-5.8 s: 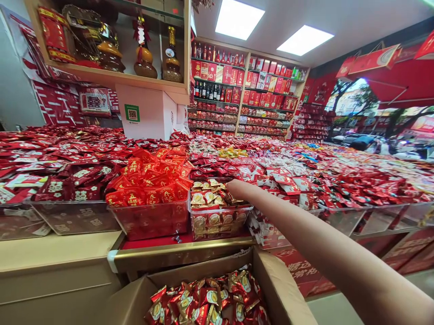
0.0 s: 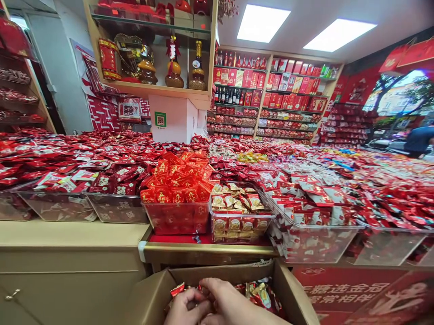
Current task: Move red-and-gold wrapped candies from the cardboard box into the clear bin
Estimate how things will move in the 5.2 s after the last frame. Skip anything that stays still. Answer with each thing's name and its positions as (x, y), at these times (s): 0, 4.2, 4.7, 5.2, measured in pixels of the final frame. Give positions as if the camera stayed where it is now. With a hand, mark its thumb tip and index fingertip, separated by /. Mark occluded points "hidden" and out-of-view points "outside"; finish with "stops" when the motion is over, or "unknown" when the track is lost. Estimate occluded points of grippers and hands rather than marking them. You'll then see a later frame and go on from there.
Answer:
right hand: outside/(196, 291) (209, 298)/(209, 304) unknown

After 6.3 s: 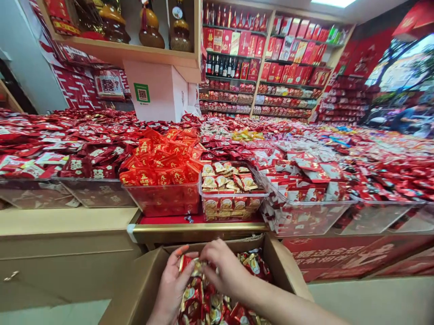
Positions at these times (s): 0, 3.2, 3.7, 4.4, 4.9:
red-and-gold wrapped candy: hidden hidden hidden (195, 280) (200, 270)

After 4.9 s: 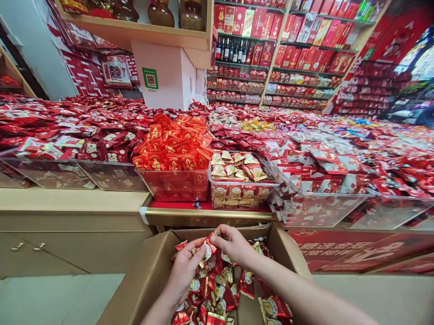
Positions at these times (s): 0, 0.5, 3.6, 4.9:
red-and-gold wrapped candy: hidden hidden (220, 254) (212, 244)
left hand: (205, 245)/(208, 238) (206, 246)/(205, 238) (216, 260)/(214, 242) (204, 245)/(200, 246)
right hand: (211, 238)/(215, 242) (205, 254)/(211, 246) (227, 254)/(220, 247) (215, 237)/(217, 243)

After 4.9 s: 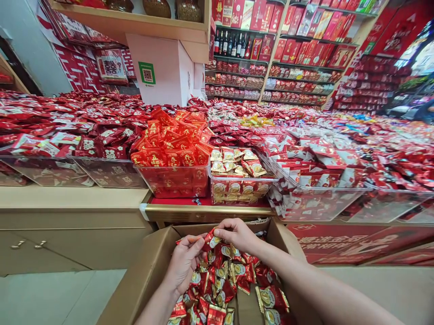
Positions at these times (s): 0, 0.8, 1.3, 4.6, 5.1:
left hand: (203, 240)/(200, 241) (206, 240)/(202, 230) (202, 239)/(203, 235) unknown
right hand: (215, 232)/(216, 238) (210, 233)/(213, 241) (212, 230)/(214, 238) (250, 135)/(248, 139) (212, 253)/(211, 252)

